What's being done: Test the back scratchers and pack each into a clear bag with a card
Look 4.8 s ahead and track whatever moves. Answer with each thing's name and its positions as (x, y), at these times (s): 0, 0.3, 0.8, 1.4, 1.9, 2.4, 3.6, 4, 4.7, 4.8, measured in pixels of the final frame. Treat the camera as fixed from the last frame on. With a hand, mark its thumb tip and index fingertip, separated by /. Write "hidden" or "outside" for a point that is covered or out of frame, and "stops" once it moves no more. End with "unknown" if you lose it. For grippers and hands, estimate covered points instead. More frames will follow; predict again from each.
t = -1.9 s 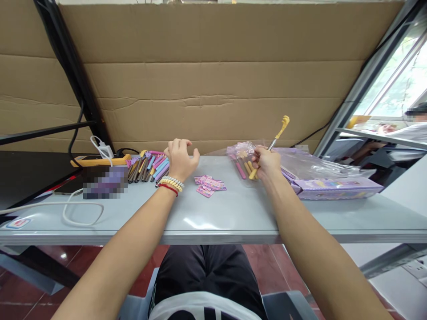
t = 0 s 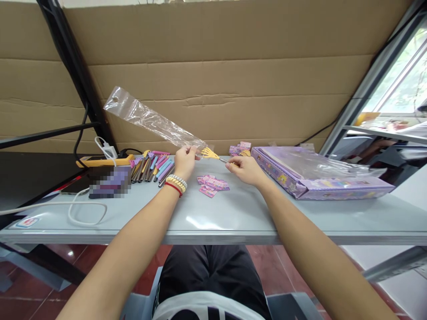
yellow back scratcher: (225, 161) (225, 161) (226, 161) (227, 160) (226, 159) (226, 159) (225, 161) (224, 161) (207, 152) (208, 152)
long clear plastic bag: (153, 121) (162, 131) (174, 138) (179, 138) (184, 135) (169, 133) (169, 127) (173, 128) (164, 130) (165, 130)
left hand: (195, 146)/(197, 151) (194, 144)/(194, 148) (196, 143)/(198, 146) (192, 143)/(202, 146) (190, 141)/(198, 145) (197, 143)/(203, 146) (216, 155)/(213, 157) (210, 145)/(210, 149) (199, 140)/(197, 146) (202, 142)/(199, 147)
right hand: (227, 165)/(227, 168) (227, 164)/(228, 168) (226, 163)/(228, 171) (226, 163)/(229, 172) (226, 163)/(226, 168) (226, 163)/(228, 169) (225, 165)/(227, 171) (223, 165)/(224, 154) (223, 163)/(225, 163) (223, 163)/(224, 159)

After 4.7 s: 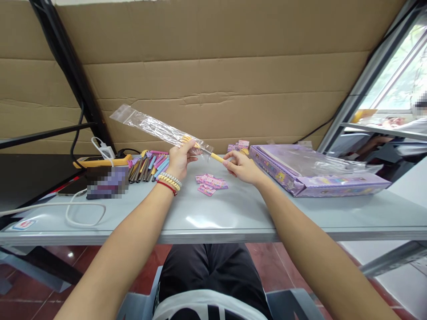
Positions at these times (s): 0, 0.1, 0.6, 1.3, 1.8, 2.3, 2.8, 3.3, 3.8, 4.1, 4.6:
yellow back scratcher: (206, 151) (206, 151) (199, 151) (197, 147) (196, 146) (198, 145) (199, 143) (192, 142) (200, 144) (204, 145) (207, 145)
long clear plastic bag: (161, 130) (163, 130) (174, 136) (189, 142) (188, 140) (192, 140) (193, 137) (190, 140) (197, 140) (198, 136) (203, 136)
left hand: (197, 139)/(194, 145) (200, 141)/(197, 146) (205, 146)/(205, 151) (214, 151)/(211, 156) (213, 151)/(210, 156) (223, 164)/(220, 168) (217, 153)/(215, 155) (209, 148)/(207, 153) (217, 157)/(213, 161) (219, 158)/(215, 159) (222, 170)/(218, 159)
right hand: (222, 162)/(223, 162) (222, 162)/(223, 157) (218, 167)/(220, 152) (218, 168)/(221, 157) (220, 167)/(222, 156) (218, 171)/(217, 156) (219, 168)/(215, 160) (223, 174)/(216, 156) (217, 169)/(219, 170) (217, 166)/(221, 168) (218, 166)/(221, 160)

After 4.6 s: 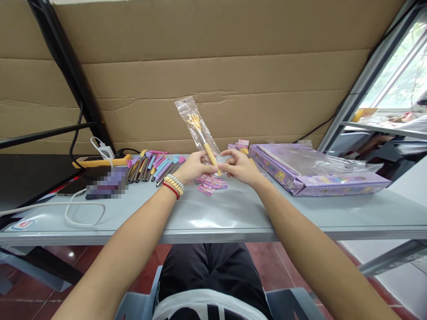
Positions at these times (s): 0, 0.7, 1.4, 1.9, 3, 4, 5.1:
yellow back scratcher: (206, 145) (208, 148) (209, 153) (209, 153) (212, 154) (196, 139) (207, 142)
long clear plastic bag: (202, 135) (204, 140) (205, 146) (206, 149) (210, 150) (194, 132) (208, 134)
left hand: (221, 170)/(217, 159) (219, 173)/(220, 166) (221, 175)/(219, 171) (218, 173)/(215, 171) (222, 174)/(218, 172) (206, 164)/(204, 157) (203, 165)/(203, 156)
right hand: (217, 166)/(220, 160) (220, 170)/(224, 174) (222, 172)/(222, 177) (220, 171)/(217, 158) (218, 171)/(217, 163) (217, 173)/(221, 172) (220, 188)/(219, 180)

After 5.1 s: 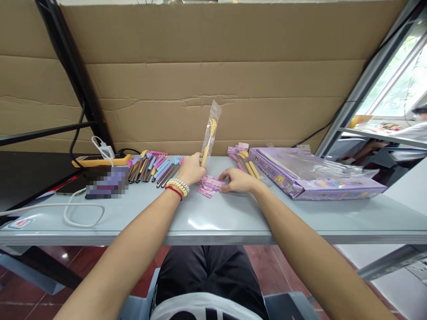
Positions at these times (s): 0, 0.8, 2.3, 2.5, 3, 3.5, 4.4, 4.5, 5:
yellow back scratcher: (208, 144) (211, 145) (219, 149) (220, 151) (223, 157) (224, 157) (219, 151) (218, 150) (215, 150)
long clear plastic bag: (209, 136) (213, 136) (225, 139) (229, 142) (231, 151) (235, 153) (224, 150) stops
small pink and purple card: (220, 186) (220, 183) (232, 159) (241, 152) (259, 150) (269, 142) (265, 147) (263, 148) (258, 151)
left hand: (203, 167)/(203, 158) (203, 167)/(205, 158) (202, 168)/(207, 161) (200, 167)/(206, 162) (197, 168)/(205, 164) (197, 168)/(205, 164) (196, 151)/(188, 143) stops
right hand: (220, 190)/(219, 182) (216, 190)/(216, 177) (230, 159)/(231, 159) (240, 154)/(244, 154) (258, 149)/(259, 153) (269, 147)/(272, 150) (264, 149)/(267, 147) (262, 151)/(267, 150) (259, 156)/(264, 154)

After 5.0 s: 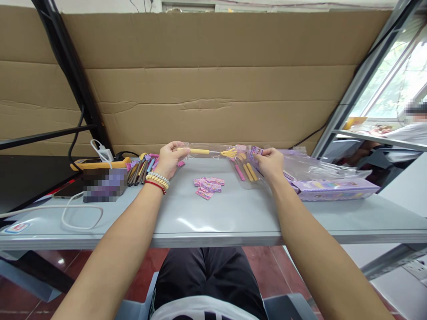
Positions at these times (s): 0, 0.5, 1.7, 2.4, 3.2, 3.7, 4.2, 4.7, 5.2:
small pink and purple card: (255, 153) (255, 155) (253, 156) (248, 154) (243, 157) (242, 157) (244, 160) (248, 155) (252, 154)
left hand: (192, 151)/(184, 147) (192, 150)/(184, 146) (188, 146)/(180, 143) (186, 145)/(179, 143) (186, 146)/(179, 143) (185, 145)/(178, 144) (188, 146)/(180, 145) (196, 158)/(189, 154) (196, 158)/(189, 154)
right hand: (256, 158)/(260, 156) (254, 161)/(260, 159) (251, 161)/(258, 154) (245, 160)/(252, 154) (247, 158)/(248, 156) (244, 156)/(250, 157) (243, 160)/(247, 159) (249, 151)/(251, 153) (246, 154)/(251, 155)

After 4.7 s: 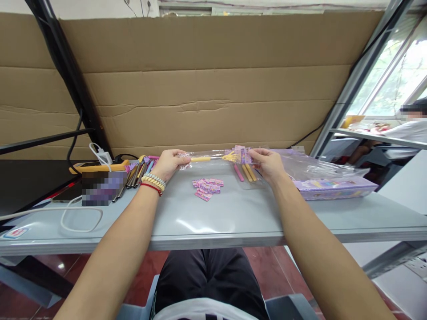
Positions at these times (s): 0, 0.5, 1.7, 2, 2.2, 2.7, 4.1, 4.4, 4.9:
yellow back scratcher: (213, 158) (216, 158) (208, 151) (214, 151) (214, 150) (225, 144) (234, 167) stops
long clear plastic bag: (217, 158) (219, 158) (208, 144) (212, 144) (212, 141) (227, 134) (232, 164) stops
small pink and purple card: (246, 156) (250, 154) (206, 117) (209, 116) (208, 114) (234, 98) (228, 152) stops
left hand: (194, 160)/(187, 155) (194, 159)/(188, 155) (217, 174)/(210, 174) (222, 176)/(216, 178) (224, 171)/(215, 180) (225, 170)/(224, 170) (214, 172)/(212, 172) stops
right hand: (247, 151)/(250, 153) (244, 154)/(249, 156) (214, 188)/(213, 185) (214, 181)/(224, 185) (211, 181)/(228, 184) (215, 177)/(226, 183) (223, 174)/(231, 167) (222, 173)/(233, 167) (221, 172)/(229, 161)

